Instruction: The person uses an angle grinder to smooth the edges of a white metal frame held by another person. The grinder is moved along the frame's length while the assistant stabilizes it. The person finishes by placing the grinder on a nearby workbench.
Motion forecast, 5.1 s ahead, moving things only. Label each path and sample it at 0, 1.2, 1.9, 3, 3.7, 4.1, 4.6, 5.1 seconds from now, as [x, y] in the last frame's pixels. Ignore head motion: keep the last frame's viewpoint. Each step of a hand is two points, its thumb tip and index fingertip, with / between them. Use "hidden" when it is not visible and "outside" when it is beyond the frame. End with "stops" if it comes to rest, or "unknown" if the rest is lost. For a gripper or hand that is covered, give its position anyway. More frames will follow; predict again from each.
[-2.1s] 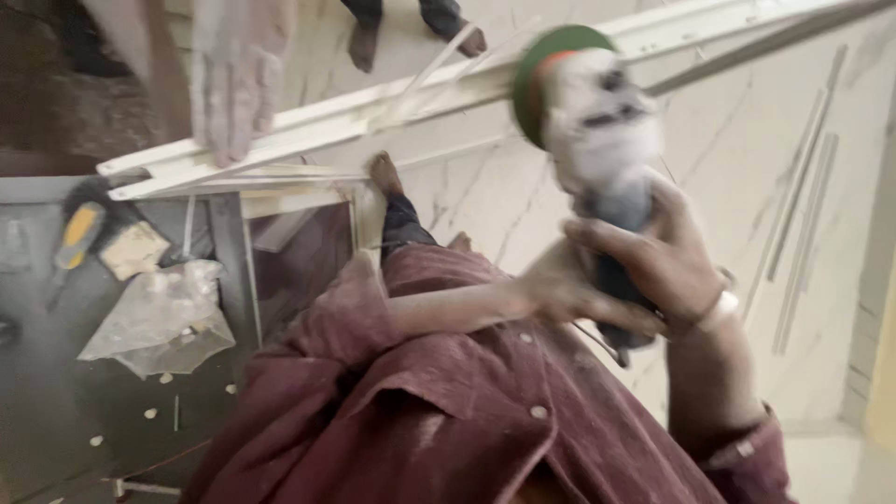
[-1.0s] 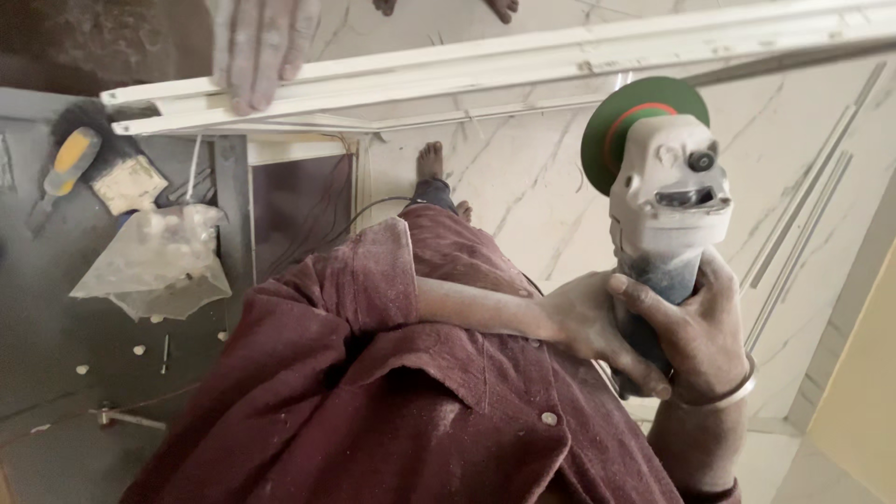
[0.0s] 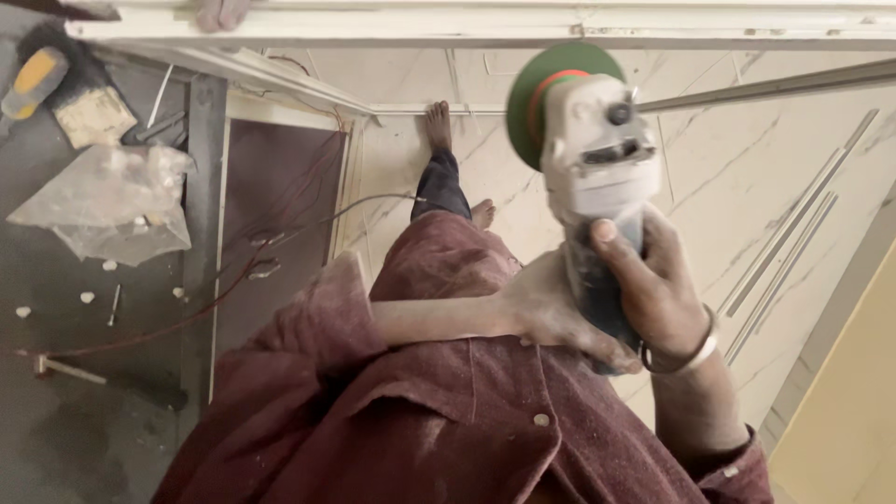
angle grinder with green disc: [599, 185] [581, 168] [594, 159] [611, 146] [637, 138] [650, 133] [673, 129] [682, 131]
left hand: [633, 371]/[631, 261] [625, 352]/[622, 251] [636, 341]/[641, 254] [657, 320]/[652, 248] [675, 314]/[671, 239] [685, 310]/[679, 233] [706, 298]/[699, 224] [710, 300]/[705, 222]
right hand: [602, 230]/[579, 201] [585, 208]/[567, 186] [598, 196]/[583, 182] [621, 180]/[600, 170] [647, 168]/[622, 160] [665, 163]/[636, 156] [691, 157]/[658, 152] [701, 158]/[672, 151]

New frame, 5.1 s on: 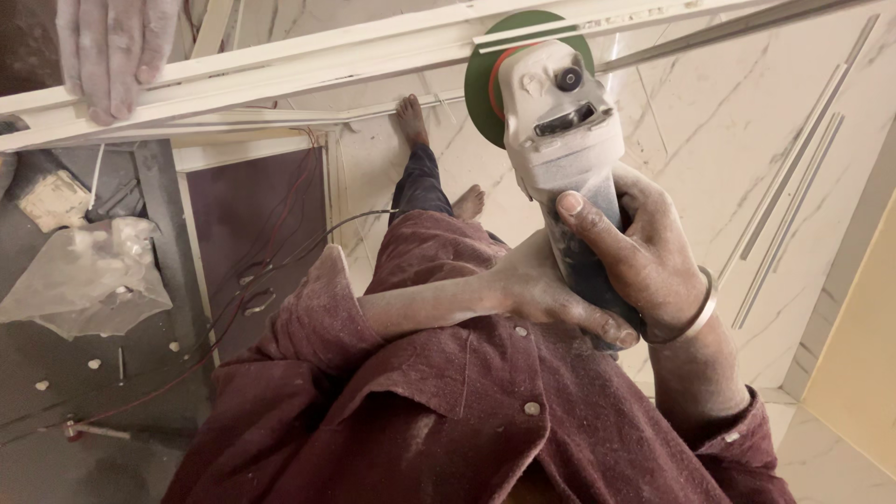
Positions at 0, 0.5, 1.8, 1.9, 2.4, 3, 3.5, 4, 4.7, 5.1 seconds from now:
angle grinder with green disc: [566, 157] [578, 151] [634, 134] [639, 132] [657, 135] [667, 138] [682, 141] [710, 144] [739, 130] [799, 136]
left hand: [622, 333]/[623, 237] [634, 320]/[638, 233] [679, 305]/[674, 224] [686, 302]/[679, 220] [692, 308]/[683, 228] [700, 309]/[694, 235] [703, 315]/[701, 243] [731, 317]/[727, 246] [757, 311]/[751, 255] [814, 321]/[801, 251]
right hand: [568, 202]/[555, 183] [582, 193]/[567, 180] [650, 174]/[622, 165] [654, 173]/[627, 163] [671, 175]/[643, 167] [684, 179]/[653, 168] [702, 182]/[669, 169] [727, 181]/[693, 170] [757, 162]/[722, 151] [809, 171]/[773, 157]

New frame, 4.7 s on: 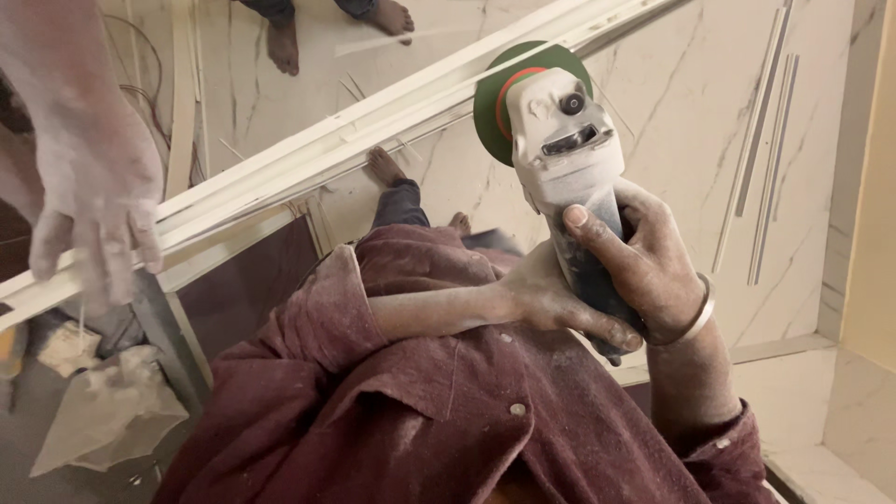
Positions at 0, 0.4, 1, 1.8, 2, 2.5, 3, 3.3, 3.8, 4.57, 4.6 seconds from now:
angle grinder with green disc: [570, 176] [625, 168] [576, 202] [425, 235] [418, 231] [432, 231] [473, 208] [481, 209] [498, 210] [511, 203] [511, 203]
left hand: [630, 338]/[634, 273] [681, 338]/[675, 260] [655, 351]/[646, 277] [564, 334]/[547, 264] [562, 349]/[537, 260] [559, 347]/[536, 265] [559, 306]/[559, 250] [546, 250]/[583, 250] [582, 286]/[592, 260] [603, 332]/[583, 246] [602, 332]/[584, 245]
right hand: [573, 216]/[561, 199] [626, 209]/[611, 191] [581, 243]/[572, 218] [432, 290]/[446, 256] [425, 285]/[442, 253] [436, 286]/[442, 250] [473, 258]/[472, 227] [484, 260]/[479, 226] [503, 256]/[501, 228] [515, 248]/[512, 224] [516, 248]/[512, 224]

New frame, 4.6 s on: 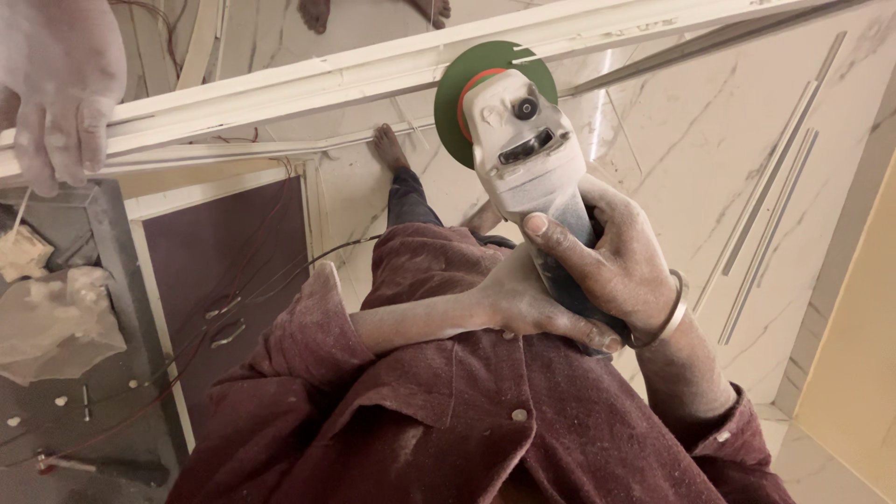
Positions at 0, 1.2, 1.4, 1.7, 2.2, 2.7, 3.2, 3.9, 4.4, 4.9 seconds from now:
angle grinder with green disc: [533, 178] [562, 173] [564, 172] [567, 173] [569, 184] [566, 186] [567, 183] stops
left hand: [605, 342]/[601, 245] [626, 327]/[636, 267] [632, 334]/[637, 268] [636, 334]/[638, 257] [644, 342]/[646, 273] [634, 333]/[631, 264] [634, 335]/[638, 253] [635, 338]/[634, 247] [631, 336]/[633, 247] [627, 335]/[630, 249]
right hand: [531, 225]/[529, 201] [564, 220]/[554, 192] [565, 218]/[559, 197] [568, 221]/[564, 201] [573, 230]/[570, 208] [568, 231]/[563, 213] [571, 229]/[566, 206] stops

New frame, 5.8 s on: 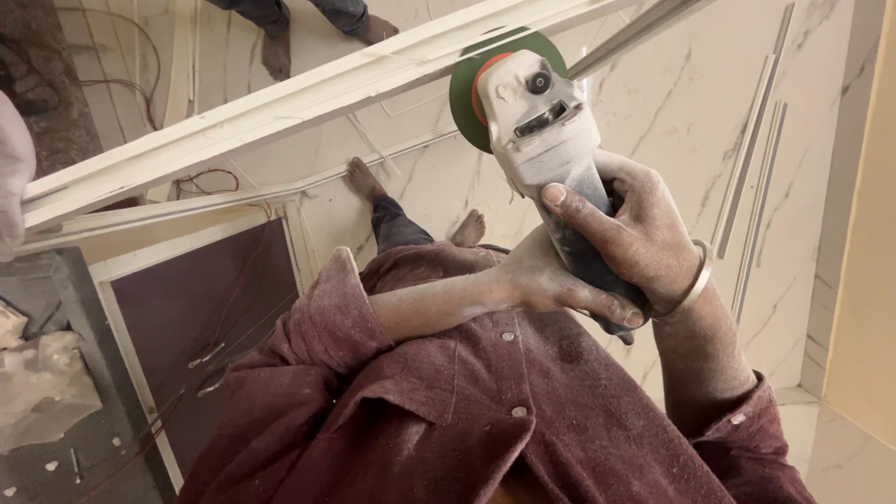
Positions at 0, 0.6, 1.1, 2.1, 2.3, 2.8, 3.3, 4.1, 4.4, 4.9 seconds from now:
angle grinder with green disc: [547, 151] [552, 147] [552, 148] [572, 169] [619, 181] [598, 196] [574, 173] [568, 145] [558, 143] [557, 137]
left hand: [625, 318]/[620, 221] [631, 311]/[631, 252] [629, 313]/[630, 243] [625, 330]/[628, 257] [632, 352]/[633, 266] [613, 360]/[612, 301] [609, 339]/[609, 299] [627, 309]/[620, 262] [624, 304]/[615, 243] [627, 303]/[615, 228]
right hand: [550, 195]/[545, 183] [554, 189]/[547, 180] [557, 191]/[550, 180] [567, 207]/[563, 195] [603, 222]/[598, 204] [558, 255]/[561, 218] [551, 242]/[550, 201] [554, 218]/[551, 177] [542, 214]/[541, 170] [542, 212]/[541, 169]

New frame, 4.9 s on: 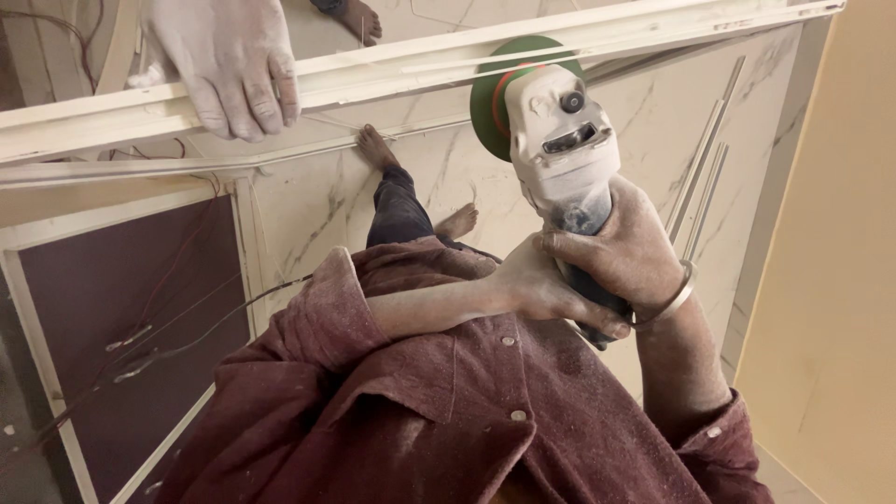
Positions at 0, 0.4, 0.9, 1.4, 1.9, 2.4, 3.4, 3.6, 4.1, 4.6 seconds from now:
angle grinder with green disc: [568, 171] [569, 168] [568, 169] [569, 170] [575, 169] [577, 168] [604, 165] [606, 164] [614, 162] [622, 162]
left hand: [616, 334]/[605, 259] [619, 333]/[610, 255] [616, 331]/[608, 250] [620, 331]/[610, 259] [624, 330]/[611, 259] [623, 327]/[609, 261] [645, 325]/[637, 264] [643, 325]/[636, 261] [653, 322]/[647, 272] [660, 321]/[654, 269]
right hand: [549, 241]/[551, 199] [553, 238]/[553, 192] [551, 237]/[560, 196] [553, 239]/[563, 191] [558, 236]/[567, 186] [558, 234]/[570, 183] [584, 229]/[593, 180] [588, 229]/[596, 184] [595, 228]/[603, 183] [604, 227]/[610, 181]

